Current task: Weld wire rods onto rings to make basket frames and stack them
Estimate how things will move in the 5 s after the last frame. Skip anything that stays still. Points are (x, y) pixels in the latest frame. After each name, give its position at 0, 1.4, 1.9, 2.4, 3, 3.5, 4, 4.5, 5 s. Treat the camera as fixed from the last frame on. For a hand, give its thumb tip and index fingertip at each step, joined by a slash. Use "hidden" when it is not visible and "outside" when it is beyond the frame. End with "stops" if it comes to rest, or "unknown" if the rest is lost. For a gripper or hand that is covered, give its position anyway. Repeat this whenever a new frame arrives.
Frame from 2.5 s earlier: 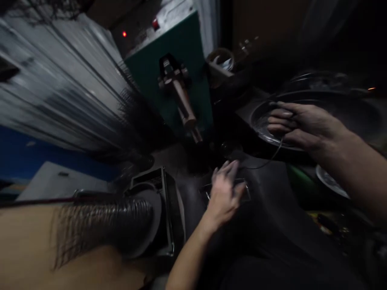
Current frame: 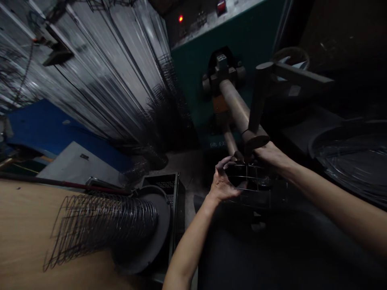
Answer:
curved wire rod: hidden hidden hidden hidden outside hidden (358, 203) (301, 132) (252, 157)
left hand: (250, 183)/(228, 159) (233, 182)/(216, 158) (219, 217)/(208, 202) (338, 243)/(350, 235) (350, 261)/(361, 256) (383, 266)/outside (338, 228)/(347, 232) (251, 199)/(236, 170) (237, 180)/(217, 160)
right hand: (239, 143)/(248, 144) (325, 152)/(328, 151) unknown

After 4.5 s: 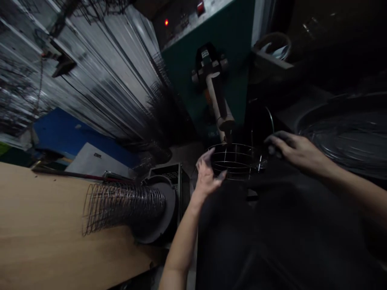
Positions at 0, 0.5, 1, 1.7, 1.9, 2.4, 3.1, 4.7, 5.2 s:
round wire basket frame: (235, 161) (234, 160) (232, 158) (240, 176) (260, 202) (253, 215) (263, 223) (241, 160) (239, 152)
curved wire rod: hidden hidden hidden (240, 138) (255, 137) (255, 173) (251, 166) (238, 142) hidden
curved wire rod: (268, 113) (236, 138) (234, 141) (250, 145) (261, 139) (256, 179) (262, 171) (249, 135) hidden
left hand: (233, 170)/(221, 149) (224, 158)/(207, 144) (220, 154)/(205, 139) (233, 179)/(231, 158) (263, 232)/(280, 216) (267, 201)/(280, 202) (262, 184)/(257, 184) (236, 168)/(223, 153) (233, 160)/(220, 142)
right hand: (268, 138)/(264, 143) (229, 130)/(234, 131) (222, 129)/(232, 130) (243, 125)/(245, 130) (269, 159)/(277, 155) (249, 158)/(243, 158) (261, 166)/(257, 153) unknown

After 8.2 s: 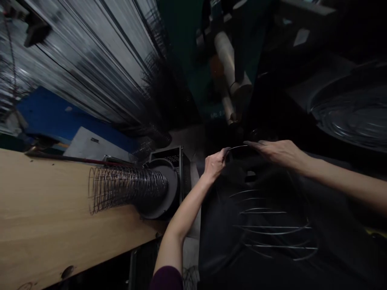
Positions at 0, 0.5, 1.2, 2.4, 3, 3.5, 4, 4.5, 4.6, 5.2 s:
round wire basket frame: (272, 226) (280, 223) (272, 214) (268, 206) (251, 194) (222, 167) (223, 153) (215, 151) stops
curved wire rod: (237, 147) (241, 127) (238, 121) (245, 117) (271, 116) (254, 120) (252, 125) (241, 126) (242, 124) (238, 121)
curved wire rod: (241, 148) (244, 129) (242, 122) (250, 119) (276, 119) (260, 122) (254, 133) (244, 134) (245, 132) (241, 128)
left hand: (227, 154)/(230, 149) (229, 135)/(232, 131) (228, 127)/(230, 124) (229, 125)/(229, 128) (211, 179)/(220, 184) (195, 156)/(202, 165) (204, 146)/(208, 148) (198, 148)/(203, 149) (198, 147)/(202, 148) (197, 143)/(202, 145)
right hand: (260, 150)/(246, 141) (266, 131)/(248, 123) (256, 125)/(248, 118) (263, 120)/(261, 125) (303, 132)/(292, 135) outside (330, 154)/(333, 152) (248, 132)/(248, 133) (246, 132)/(246, 132) (243, 129)/(244, 127)

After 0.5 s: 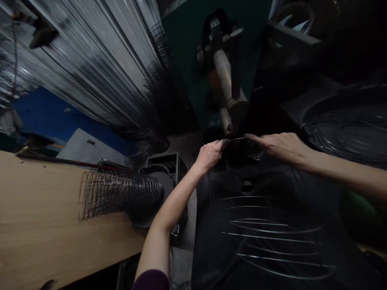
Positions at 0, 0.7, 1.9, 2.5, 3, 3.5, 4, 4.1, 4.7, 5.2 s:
round wire basket frame: (275, 238) (267, 228) (263, 219) (247, 206) (218, 176) (220, 163) (212, 160) (213, 159) (211, 158) (214, 160)
curved wire rod: (237, 139) (235, 132) (242, 129) (266, 130) (250, 131) (248, 137) (237, 137) (238, 136) (235, 133) (234, 131)
curved wire rod: (241, 140) (238, 134) (246, 131) (271, 133) (256, 134) (250, 145) (240, 145) (241, 144) (238, 140) (236, 138)
left hand: (225, 145)/(229, 142) (225, 137)/(227, 135) (226, 136)/(226, 138) (207, 189)/(216, 193) (192, 164)/(199, 174) (201, 156)/(205, 157) (195, 157)/(200, 158) (195, 156)/(200, 157) (194, 152)/(199, 153) (192, 148)/(199, 149)
right hand: (261, 143)/(244, 134) (252, 137)/(245, 130) (258, 133)/(257, 137) (295, 148)/(285, 149) outside (322, 170)/(325, 168) (244, 143)/(244, 144) (242, 144)/(242, 143) (240, 140)/(240, 139) (242, 140)/(242, 138)

